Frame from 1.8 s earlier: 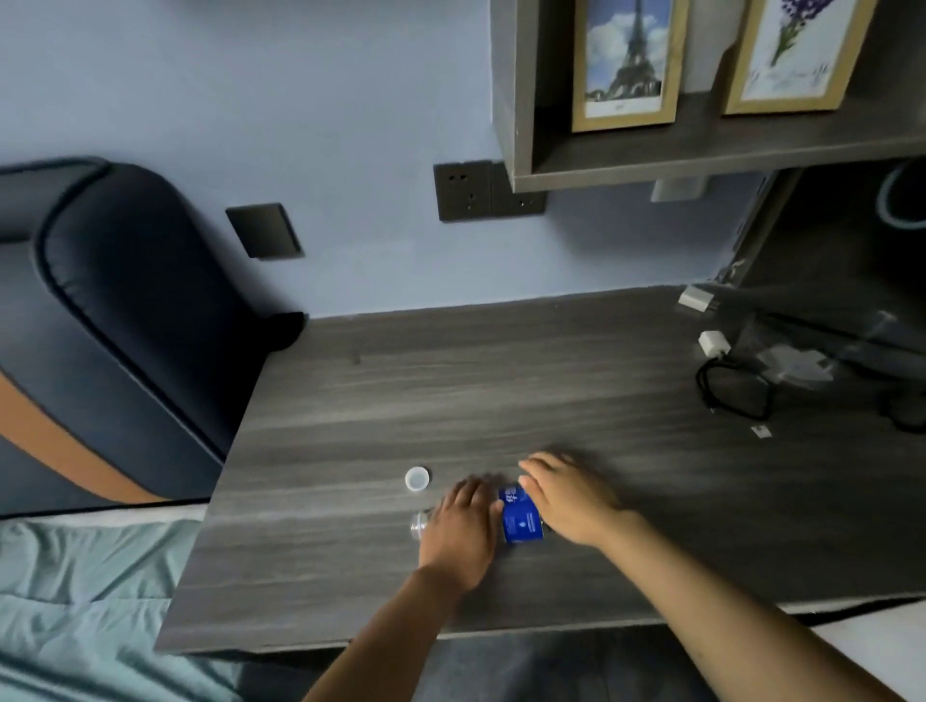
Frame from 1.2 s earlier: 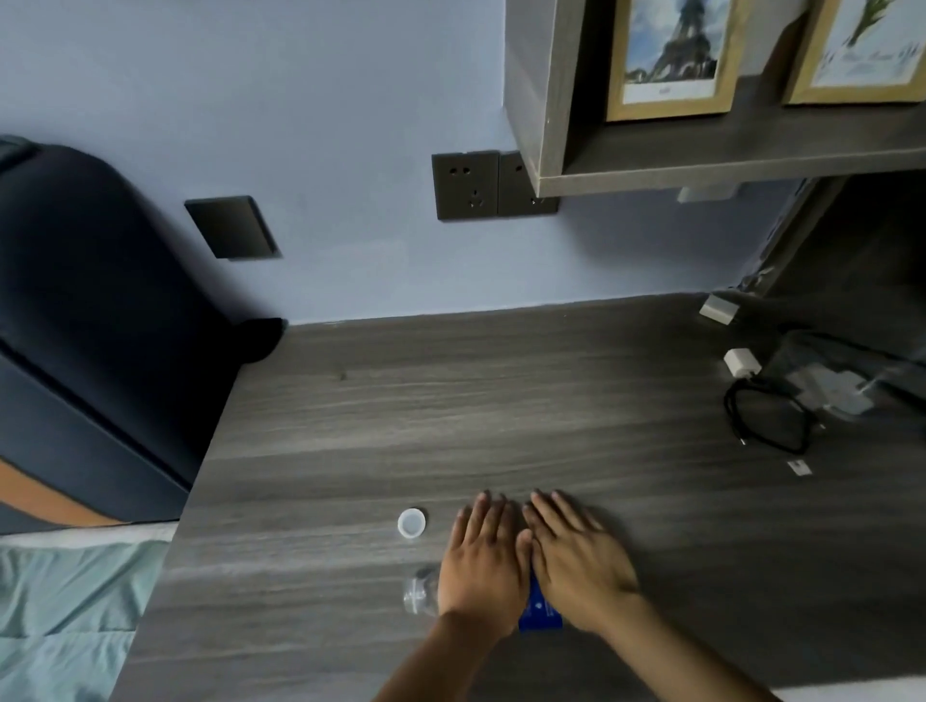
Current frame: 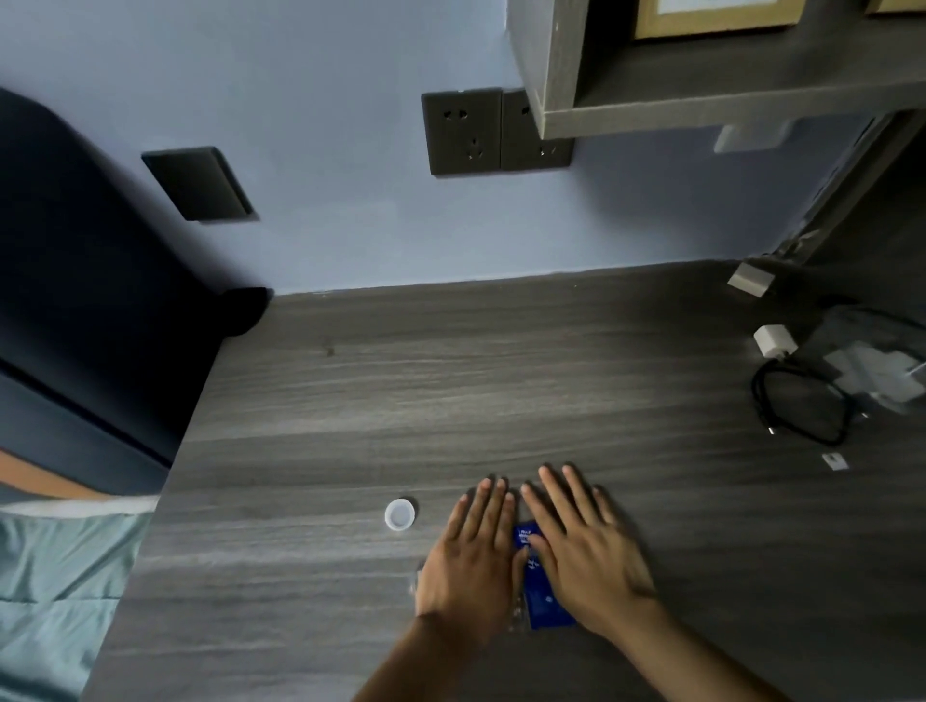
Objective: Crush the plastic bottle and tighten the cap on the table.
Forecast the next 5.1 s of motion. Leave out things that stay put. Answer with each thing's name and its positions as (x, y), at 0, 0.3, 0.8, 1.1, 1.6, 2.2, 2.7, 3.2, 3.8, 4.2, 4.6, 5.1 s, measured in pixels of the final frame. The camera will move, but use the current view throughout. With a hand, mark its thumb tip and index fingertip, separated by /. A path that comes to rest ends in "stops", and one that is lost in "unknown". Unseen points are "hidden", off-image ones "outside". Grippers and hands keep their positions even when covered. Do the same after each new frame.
clear plastic bottle with blue label: (535, 576) (536, 571) (537, 572) (534, 566) (534, 566) (531, 565) (530, 563) (530, 562) (529, 558) (531, 603) (536, 674) outside
white bottle cap: (399, 514) (399, 514) (399, 514) (399, 514) (405, 514) (413, 515) (399, 564) (407, 556) (399, 558) (380, 599) (359, 596) (371, 622)
left hand: (531, 541)/(517, 483) (528, 564)/(511, 536) (525, 563)/(506, 535) (517, 572)/(505, 545) (425, 508)/(437, 474) (420, 540)/(419, 492) (412, 572)/(412, 548) (420, 575)/(414, 580) (404, 561)/(411, 574) (395, 579)/(396, 598) (371, 608)/(386, 595) (370, 663)/(403, 602)
right hand: (538, 512)/(542, 513) (540, 511)/(547, 517) (536, 523)/(539, 516) (514, 540)/(533, 531) (500, 536)/(498, 486) (500, 537)/(500, 510) (502, 533)/(503, 511) (503, 534)/(506, 514) (475, 598)/(495, 514) (479, 679)/(479, 518) outside/(478, 538) outside/(530, 669)

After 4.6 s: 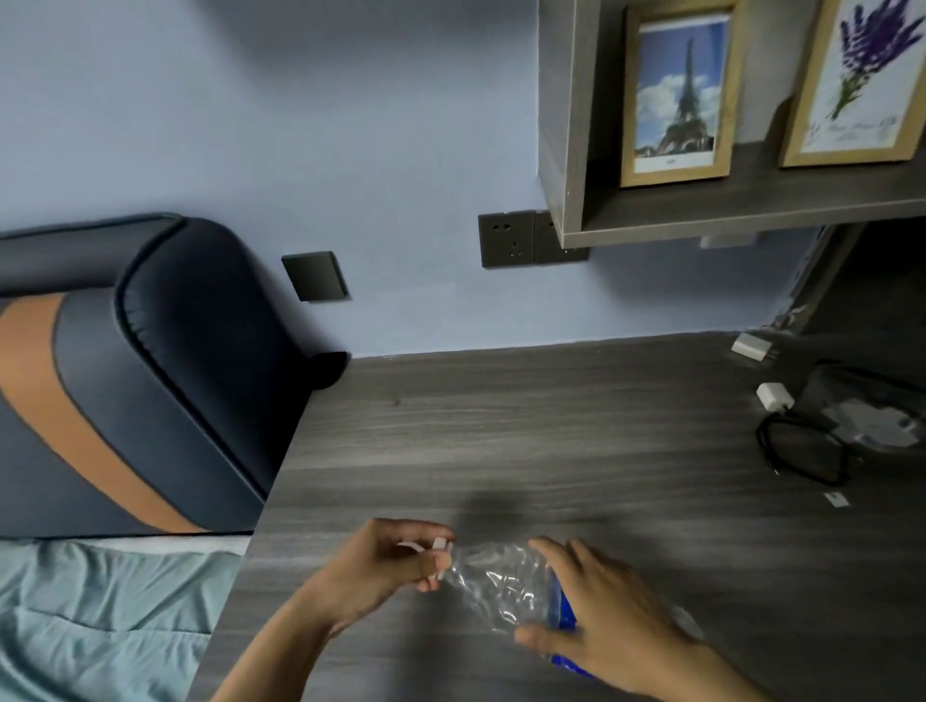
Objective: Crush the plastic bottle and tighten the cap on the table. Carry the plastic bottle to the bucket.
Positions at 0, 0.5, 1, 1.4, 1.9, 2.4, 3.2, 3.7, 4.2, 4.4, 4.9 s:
clear plastic bottle with blue label: (570, 617) (583, 668) (583, 667) (579, 643) (593, 656) (591, 639) (582, 637) (608, 681) outside outside outside
white bottle cap: (440, 551) (453, 559) (448, 552) (444, 542) (457, 539) (462, 524) (469, 510) (491, 549) (522, 656) outside outside
left hand: (449, 559)/(459, 552) (453, 584)/(474, 546) (452, 575)/(467, 548) (456, 548)/(467, 545) (457, 562)/(478, 525) (468, 544)/(477, 535) (467, 520)/(484, 513) (475, 574)/(491, 565) outside outside outside
right hand: (519, 648)/(523, 529) (526, 680)/(566, 614) (518, 651)/(573, 621) (510, 619)/(576, 604) (539, 639)/(557, 621) (538, 623)/(573, 592) (555, 624)/(549, 576) (583, 649)/(613, 652) outside outside outside

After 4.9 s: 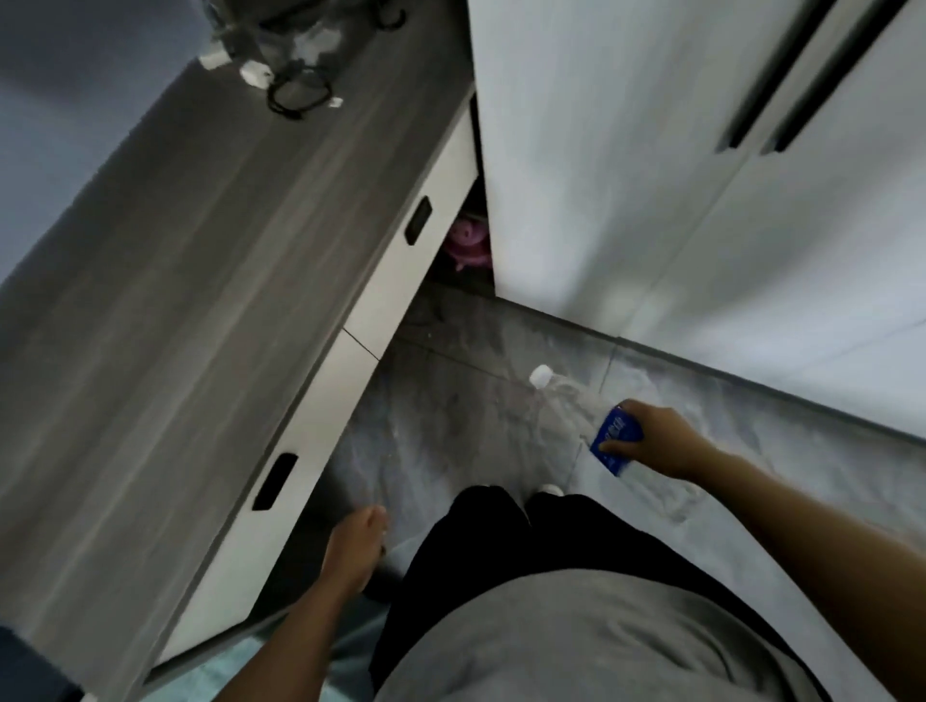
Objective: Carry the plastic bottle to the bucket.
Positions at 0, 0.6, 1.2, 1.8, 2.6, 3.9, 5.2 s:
clear plastic bottle with blue label: (613, 439) (674, 592) outside outside outside outside outside
white bottle cap: (541, 376) (637, 492) (705, 623) (757, 675) outside outside outside
left hand: (377, 512)/(385, 538) (408, 436)/(399, 457) (516, 434)/(501, 447) (635, 392)/(618, 396) (848, 495)/(855, 504) outside outside
right hand: (597, 448)/(611, 419) (663, 600)/(680, 589) outside outside outside outside outside

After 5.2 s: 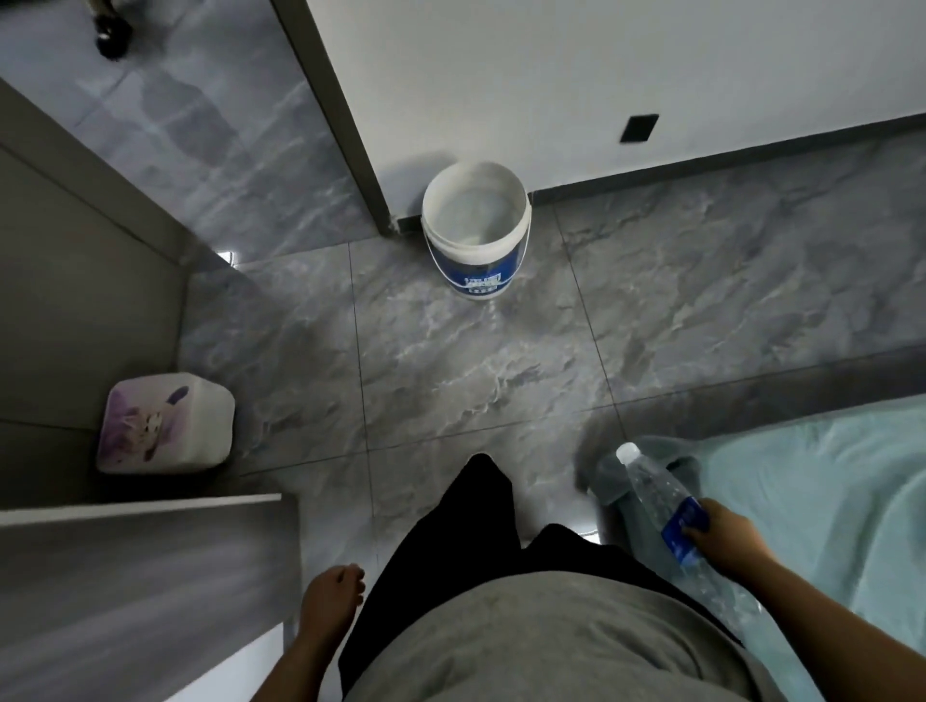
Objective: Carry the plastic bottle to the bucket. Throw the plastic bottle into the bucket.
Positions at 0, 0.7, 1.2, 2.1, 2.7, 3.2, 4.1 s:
clear plastic bottle with blue label: (684, 531) (676, 342) (643, 267) (516, 172) (483, 230) (472, 262) (478, 245)
white bottle cap: (628, 453) (627, 292) (595, 232) (484, 148) (459, 211) hidden hidden
left hand: (357, 572)/(368, 591) (399, 363)/(409, 371) (386, 319)/(397, 321) (422, 194)/(430, 201) (423, 210)/(418, 204) (429, 205)/(424, 209) (426, 202)/(422, 202)
right hand: (692, 536)/(692, 519) (679, 341)/(680, 347) (647, 267)/(651, 266) (510, 167)/(517, 172) (483, 224)/(485, 226) (472, 257)/(475, 259) (484, 247)/(481, 253)

